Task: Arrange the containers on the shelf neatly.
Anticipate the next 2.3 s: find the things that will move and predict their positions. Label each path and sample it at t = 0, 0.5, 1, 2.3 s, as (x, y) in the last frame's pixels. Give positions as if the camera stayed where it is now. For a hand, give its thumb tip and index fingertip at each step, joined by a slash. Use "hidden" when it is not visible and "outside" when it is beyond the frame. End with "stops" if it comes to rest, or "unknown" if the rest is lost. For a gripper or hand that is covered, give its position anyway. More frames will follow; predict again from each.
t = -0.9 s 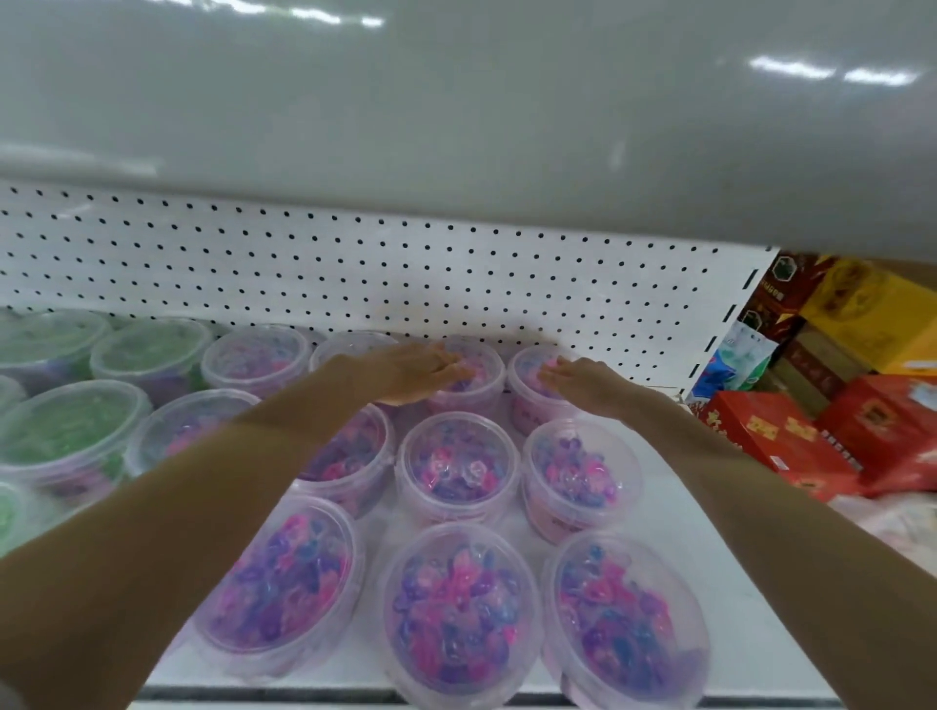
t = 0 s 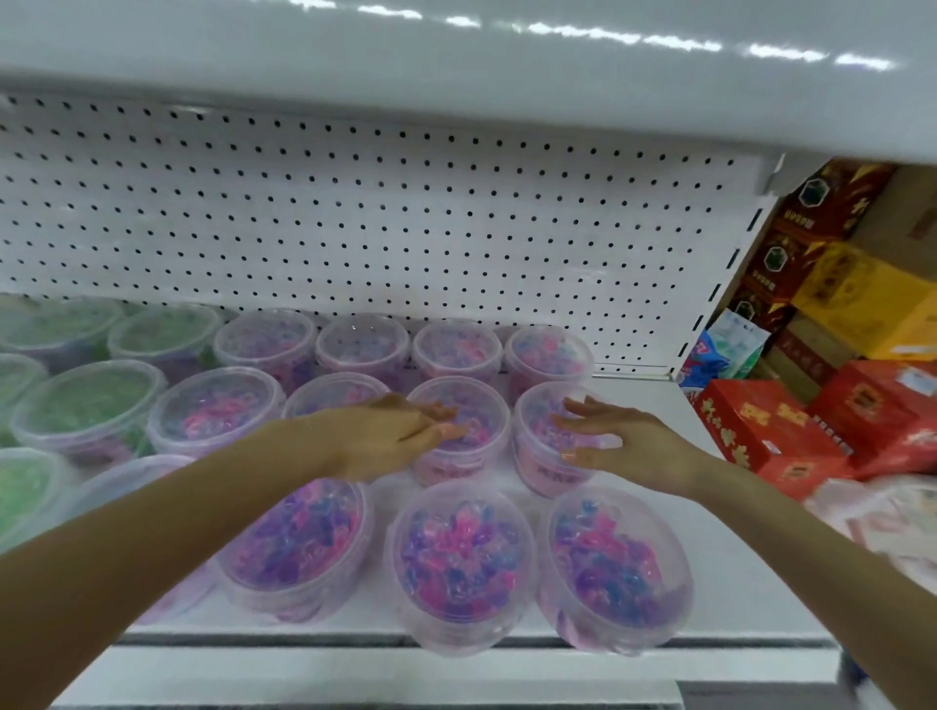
clear tub of pink and purple beads: (458, 423) (459, 427) (455, 442) (455, 442)
clear tub of pink and purple beads: (561, 432) (562, 434) (570, 449) (570, 449)
clear tub of pink and purple beads: (460, 562) (460, 562) (464, 563) (449, 529)
clear tub of pink and purple beads: (612, 568) (612, 568) (606, 564) (576, 536)
left hand: (448, 430)/(479, 428) (467, 430)/(466, 418) (495, 639)/(507, 512) (435, 599)/(477, 506)
right hand: (562, 459)/(546, 416) (564, 461)/(550, 419) (624, 605)/(580, 517) (570, 596)/(567, 506)

